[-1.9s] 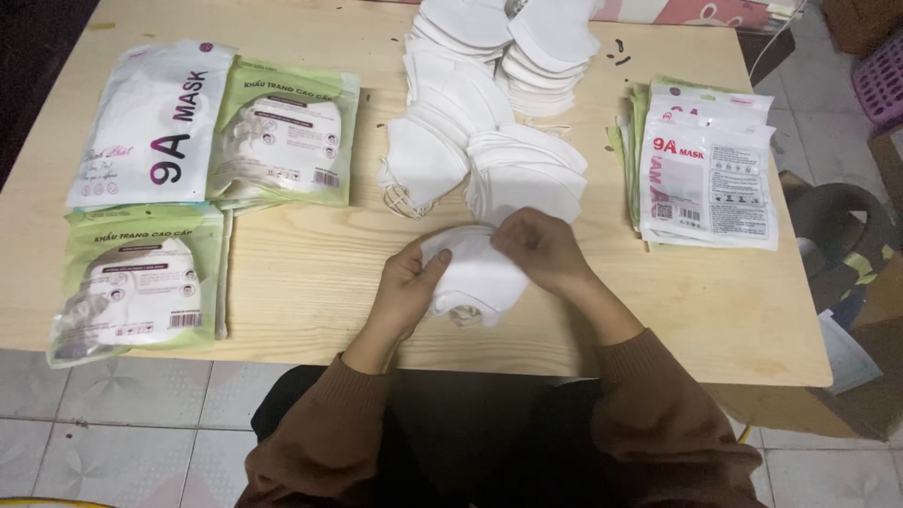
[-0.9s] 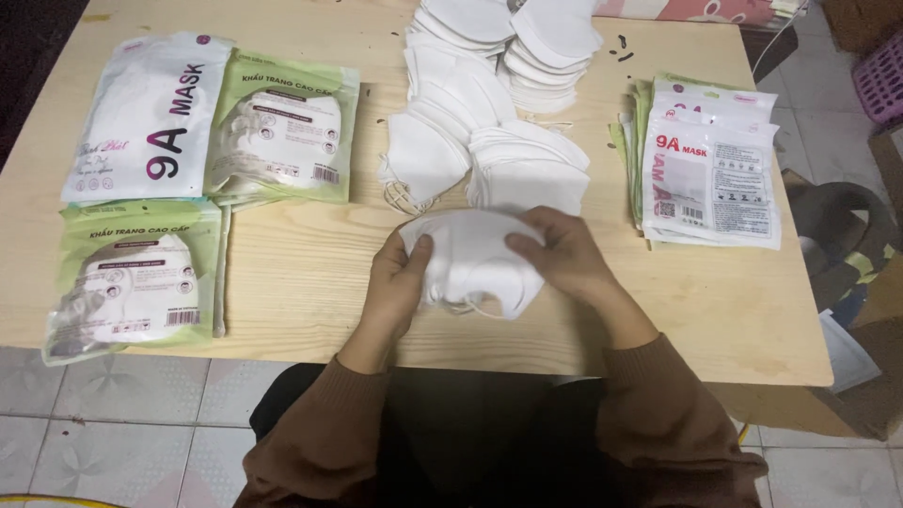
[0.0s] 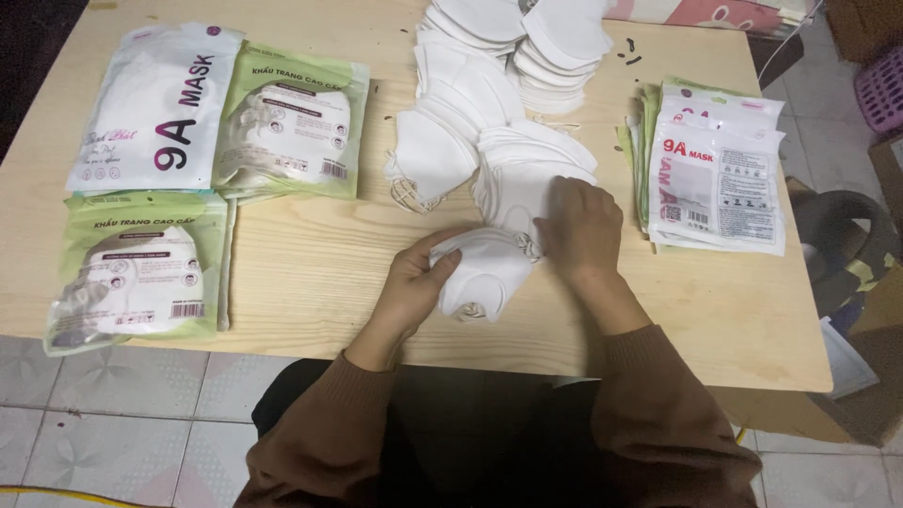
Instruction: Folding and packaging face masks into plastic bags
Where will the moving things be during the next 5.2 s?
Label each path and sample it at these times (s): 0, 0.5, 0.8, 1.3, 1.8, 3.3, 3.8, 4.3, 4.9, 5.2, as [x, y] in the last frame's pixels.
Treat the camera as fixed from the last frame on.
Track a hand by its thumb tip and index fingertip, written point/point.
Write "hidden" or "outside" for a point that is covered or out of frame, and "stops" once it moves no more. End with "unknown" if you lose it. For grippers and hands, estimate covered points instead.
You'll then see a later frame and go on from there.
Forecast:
stack of white face masks: [480, 271] [468, 263] [450, 263] [470, 270] [461, 271] [453, 265] [469, 264] [470, 268] [464, 277] [471, 266]
white face mask: [528, 198] [537, 200] [507, 249] [483, 261] [493, 262] [509, 224] hidden hidden hidden hidden
white face mask: hidden hidden hidden hidden hidden hidden hidden [531, 194] [487, 239] [478, 250]
left hand: [460, 247]/[466, 224] [440, 238]/[439, 218] [436, 236]/[439, 222] [440, 228]/[455, 229] [440, 232]/[451, 229] [442, 233]/[450, 227] [442, 235]/[448, 229] [446, 239]/[449, 234] [424, 228]/[443, 224] [422, 226]/[446, 228]
right hand: [545, 221]/[561, 187] [571, 195]/[580, 191] [515, 228]/[523, 211] [504, 241]/[509, 229] [527, 230]/[530, 220] [551, 202]/[554, 192] [521, 211]/[521, 200] [556, 204]/[578, 162] [533, 213]/[537, 198] [514, 223]/[514, 210]

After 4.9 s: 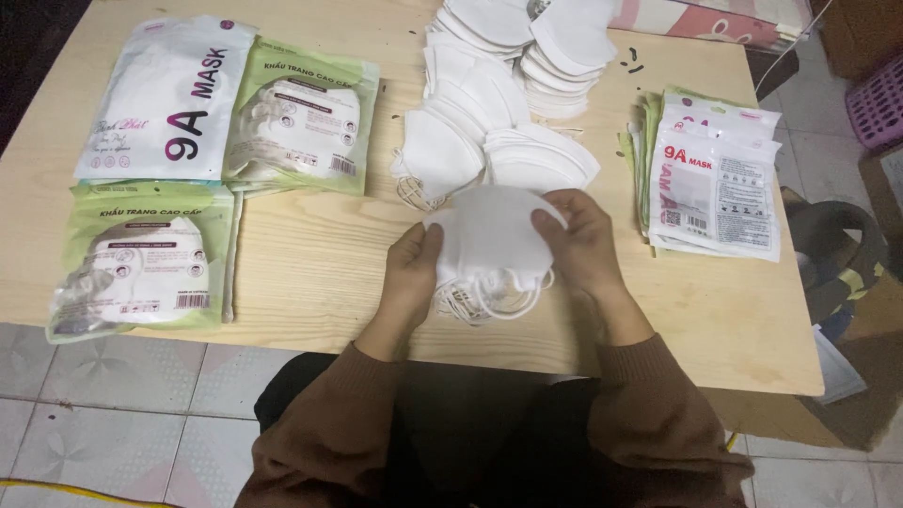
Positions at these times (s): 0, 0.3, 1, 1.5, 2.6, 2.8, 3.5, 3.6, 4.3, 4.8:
white face mask: [494, 237] [484, 247] [481, 244] [458, 236] hidden hidden hidden hidden hidden hidden
white face mask: hidden hidden hidden hidden [537, 194] [546, 186] [471, 244] hidden hidden hidden
white face mask: hidden hidden hidden hidden hidden hidden hidden hidden [535, 201] [486, 238]
left hand: [431, 225]/[449, 222] [430, 223]/[454, 225] [431, 221]/[453, 217] [412, 212]/[429, 205] [429, 220]/[446, 219] stops
right hand: [540, 212]/[544, 198] [521, 222]/[520, 210] [526, 216]/[520, 208] [552, 201]/[574, 168] [572, 193]/[576, 190] [605, 184]/[610, 184] [506, 223]/[508, 219] [525, 210]/[526, 207] [553, 204]/[561, 201] [514, 237]/[515, 229]

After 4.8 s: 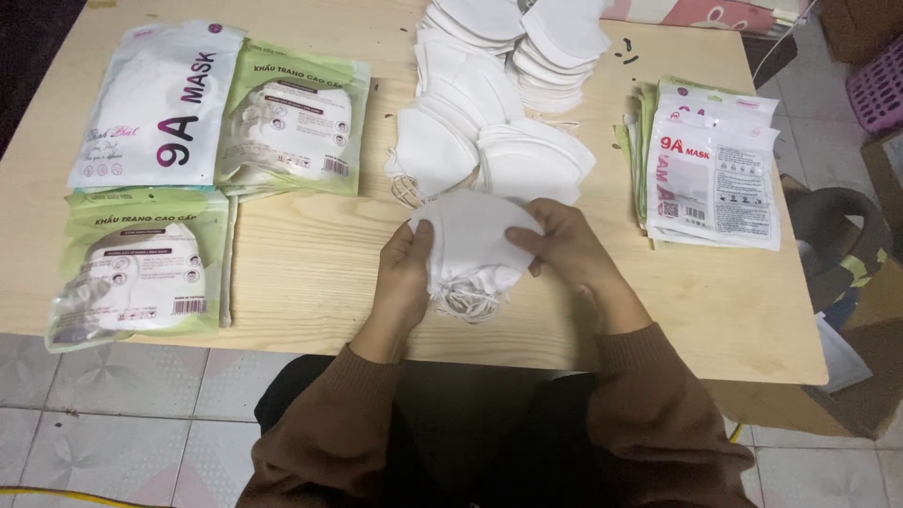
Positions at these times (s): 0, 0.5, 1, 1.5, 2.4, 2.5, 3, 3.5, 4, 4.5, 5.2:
stack of white face masks: [466, 264] [465, 257] [466, 257] [463, 263] [467, 262] [467, 262] [464, 275] [485, 284] [502, 276] [552, 208] [556, 197]
white face mask: hidden hidden [524, 192] [486, 236] hidden hidden hidden hidden hidden hidden hidden
white face mask: hidden hidden hidden hidden [519, 196] [521, 196] [488, 239] [435, 225] [389, 210] [428, 224] [452, 245]
left hand: [423, 222]/[441, 220] [431, 223]/[444, 220] [438, 227]/[442, 217] [427, 223]/[443, 221] [444, 245]/[446, 216] [447, 247]/[456, 230] [439, 225]/[450, 228] [405, 223]/[387, 191] [346, 218]/[348, 208] [390, 217]/[392, 205] [413, 225]/[431, 221]
right hand: [508, 233]/[509, 225] [522, 213]/[526, 199] [560, 192]/[560, 187] [518, 214]/[519, 207] [554, 198]/[562, 190] [557, 193]/[563, 187] [514, 218]/[518, 212] [497, 230]/[503, 216] [468, 270]/[488, 227] [528, 211]/[553, 169] [553, 195]/[559, 187]

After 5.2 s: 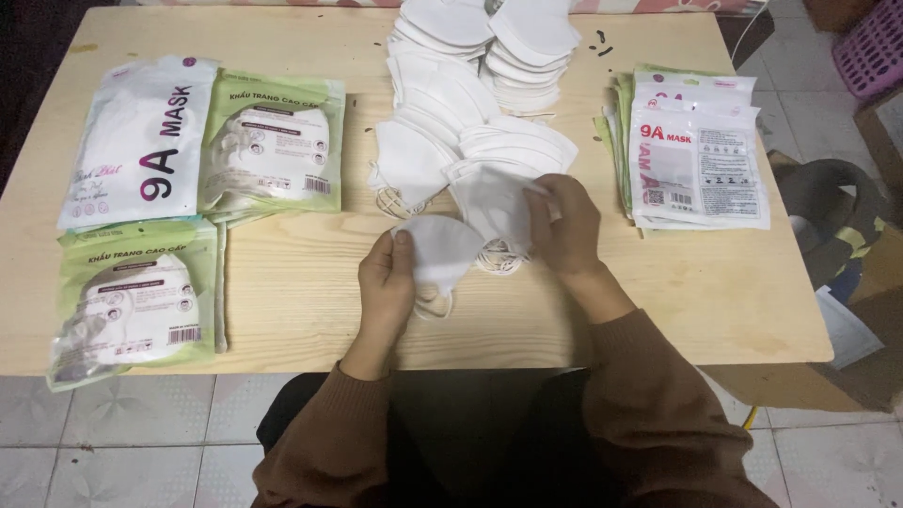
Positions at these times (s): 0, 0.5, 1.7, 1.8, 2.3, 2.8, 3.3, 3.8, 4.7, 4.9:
white face mask: [437, 251] [451, 261] [441, 251] [439, 250] [397, 231] [447, 258] [435, 260] [456, 265] [444, 256] [426, 251]
white face mask: [501, 205] [469, 258] hidden hidden hidden hidden hidden hidden hidden hidden
white face mask: hidden hidden [495, 207] [498, 207] [493, 216] [464, 252] [471, 236] [464, 264] hidden hidden
left hand: [396, 234]/[414, 229] [408, 241]/[426, 230] [400, 242]/[412, 231] [397, 242]/[410, 231] [373, 228]/[378, 207] [406, 237]/[425, 229] [404, 245]/[417, 236] [424, 242]/[435, 232] [402, 235]/[414, 228] [394, 232]/[402, 219]
right hand: [533, 193]/[538, 184] [476, 236]/[479, 228] [516, 209]/[524, 191] [520, 209]/[527, 202] [529, 202]/[538, 189] [481, 235]/[486, 222] [494, 217]/[498, 205] [473, 240]/[473, 231] [533, 189]/[536, 181] [546, 182]/[552, 177]

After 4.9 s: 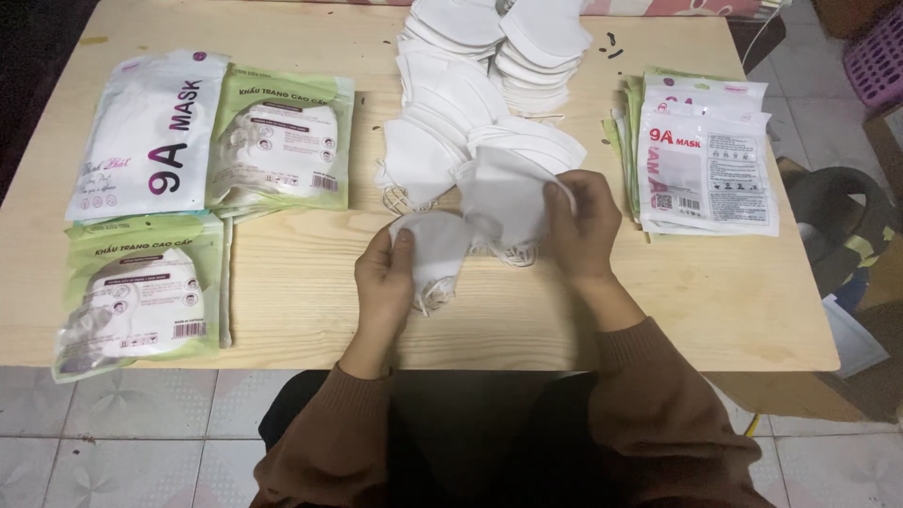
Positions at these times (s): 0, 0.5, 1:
white face mask: [433, 251] [452, 262] [446, 262]
white face mask: [509, 195] [464, 255] [473, 237]
left hand: [401, 232]/[409, 219] [410, 232]/[426, 227] [408, 227]/[426, 223]
right hand: [555, 185]/[562, 179] [491, 228]/[490, 214] [512, 209]/[516, 197]

